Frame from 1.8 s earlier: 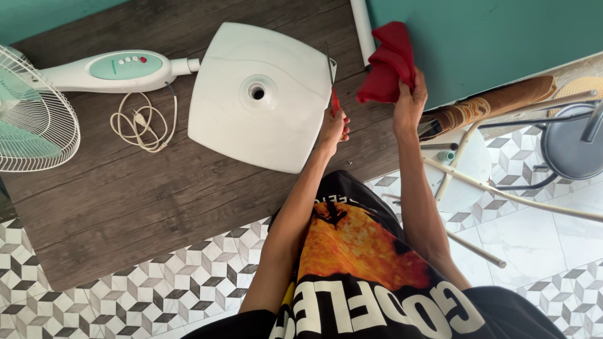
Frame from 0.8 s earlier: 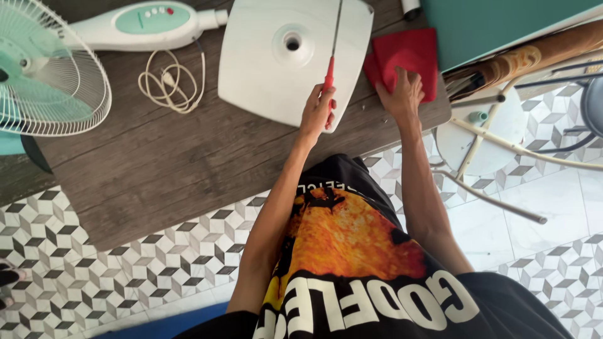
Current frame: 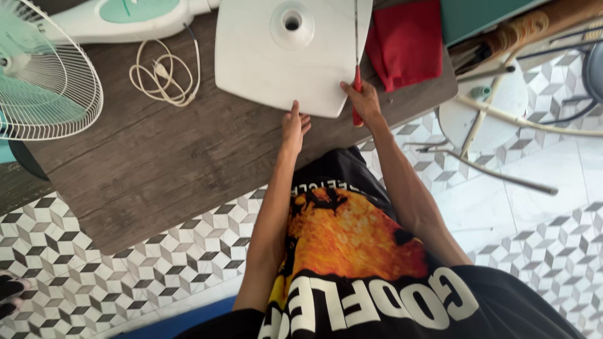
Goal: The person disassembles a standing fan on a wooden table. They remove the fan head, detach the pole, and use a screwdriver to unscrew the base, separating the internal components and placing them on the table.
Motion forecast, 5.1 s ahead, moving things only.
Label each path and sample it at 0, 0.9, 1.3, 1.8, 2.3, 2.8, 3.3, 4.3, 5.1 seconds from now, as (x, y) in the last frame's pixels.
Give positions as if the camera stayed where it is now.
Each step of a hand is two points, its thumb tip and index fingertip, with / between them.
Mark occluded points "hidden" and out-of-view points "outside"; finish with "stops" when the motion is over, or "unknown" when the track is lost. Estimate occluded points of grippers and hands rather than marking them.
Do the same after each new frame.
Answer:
red-handled screwdriver: (357, 75) (381, 7) outside outside (318, 65) (332, 88) (330, 119) (312, 157) (239, 129)
square white fan base with black underside: (292, 40) (286, 9) outside outside outside (224, 34) (244, 61) (183, 109) (183, 109)
left hand: (295, 104)/(303, 111) (283, 84)/(301, 90) (279, 34)/(295, 60) (237, 20)/outside (210, 62)/(152, 29) (229, 99)/(192, 72) (226, 125)/(210, 96) (221, 157)/(208, 139) (250, 138)/(254, 126)
right hand: (343, 85)/(351, 96) (347, 36)/(370, 36) outside outside (296, 58)/(301, 72) (310, 80)/(318, 85) (310, 112)/(318, 124) (322, 178)/(322, 161) (226, 134)/(235, 130)

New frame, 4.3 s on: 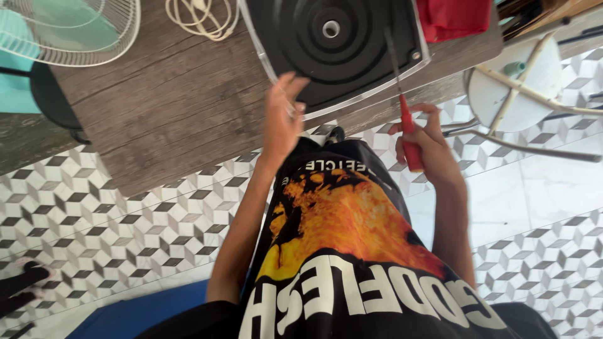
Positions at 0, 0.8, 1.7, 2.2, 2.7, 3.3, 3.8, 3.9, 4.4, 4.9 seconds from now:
red-handled screwdriver: (404, 108) (346, 59) (345, 82) (343, 82) (342, 82) (339, 66) (337, 58) (338, 54) (346, 48) (343, 47)
left hand: (303, 100)/(292, 79) (343, 78)/(351, 63) (309, 84)/(319, 82) (309, 85)/(318, 84) (312, 85)/(318, 85) (329, 84)/(334, 82) (337, 74)/(351, 44) (339, 72)/(352, 45) (346, 66)/(358, 38) (344, 69)/(354, 40)
right hand: (413, 132)/(414, 114) (331, 64)/(341, 60) (339, 78)/(346, 77) (335, 79)/(343, 77) (332, 78)/(341, 78) (321, 71)/(338, 58) (325, 58)/(347, 34) (326, 59)/(350, 25) (339, 48)/(361, 15) (332, 54)/(355, 16)

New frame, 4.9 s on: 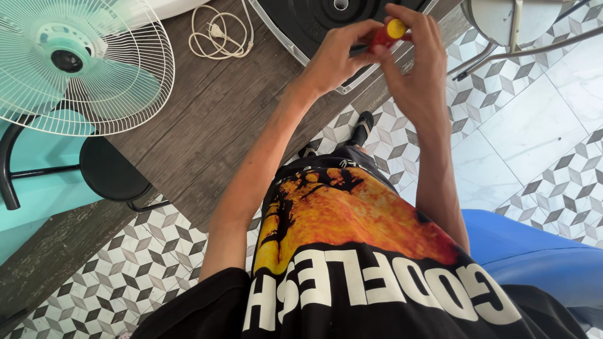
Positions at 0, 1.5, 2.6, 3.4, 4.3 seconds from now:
left hand: (383, 62)/(386, 31) (386, 58)/(391, 27) (381, 56)/(385, 24) (388, 53)/(390, 17) (385, 58)/(384, 25)
right hand: (373, 52)/(393, 8) (381, 43)/outside (378, 42)/outside (368, 49)/(395, 2) (377, 34)/(396, 0)

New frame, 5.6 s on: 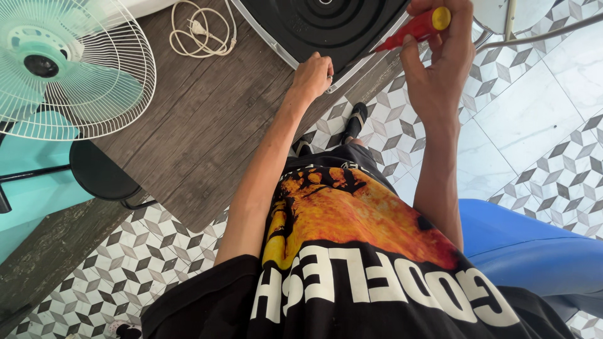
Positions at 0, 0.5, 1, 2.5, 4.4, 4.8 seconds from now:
red-handled screwdriver: (394, 41) (423, 45) (493, 33) outside outside outside
small metal screw: (330, 77) hidden hidden outside outside outside
left hand: (329, 80)/(328, 75) (333, 86)/(331, 82) (381, 47)/(378, 43) outside/(438, 4) outside outside
right hand: (407, 34)/(423, 9) (450, 37)/outside (542, 30)/outside outside outside outside

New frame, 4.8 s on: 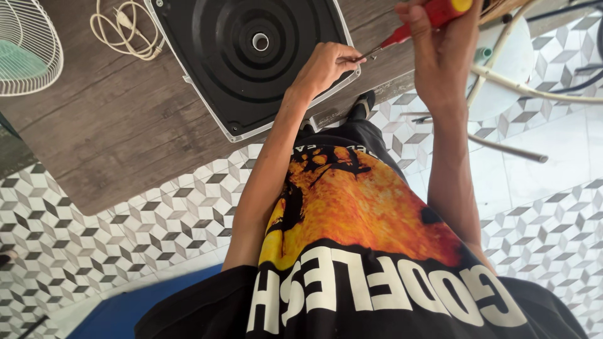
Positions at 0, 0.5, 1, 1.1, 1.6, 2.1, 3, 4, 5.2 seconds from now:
red-handled screwdriver: (396, 37) (389, 36) (390, 37) (388, 37) (388, 42) (390, 37) (391, 22) (388, 27) (395, 20)
left hand: (359, 64)/(365, 55) (360, 62)/(366, 58) (359, 62)/(363, 57) (359, 63)/(362, 57) (373, 59)/(384, 45) (382, 51)/(391, 34) (390, 38)/(394, 14) (393, 46)/(395, 17) (392, 44)/(394, 20)
right hand: (416, 7)/outside (402, 10)/(416, 0) (396, 15)/outside (386, 27)/outside (391, 41)/(412, 10) (389, 38)/outside (385, 27)/outside (387, 19)/outside (387, 23)/outside

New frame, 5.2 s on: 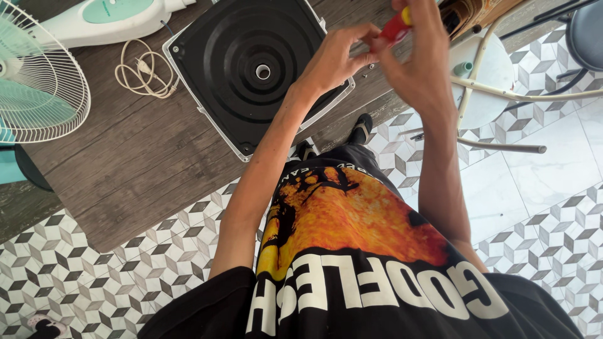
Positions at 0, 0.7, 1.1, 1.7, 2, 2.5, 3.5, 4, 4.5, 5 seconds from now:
red-handled screwdriver: (384, 40) (388, 40) (387, 35) (379, 40) (374, 34) (372, 33) (367, 14) outside outside outside
small metal screw: hidden hidden hidden hidden hidden (349, 82) (355, 81) (405, 66) (409, 56) (407, 38)
left hand: (384, 62)/(384, 40) (386, 62)/(390, 39) (382, 59)/(385, 37) (382, 60)/(385, 31) (387, 56)/(380, 32) (388, 52)/(378, 29) (387, 24)/(374, 11) outside outside outside
right hand: (376, 42)/outside (378, 47)/outside (372, 41)/(398, 3) (377, 36)/outside (409, 39)/(404, 22) (342, 87)/(349, 77) (349, 89)/(356, 80) (402, 69)/(409, 64) (404, 63)/(408, 49) (402, 24)/(403, 8)

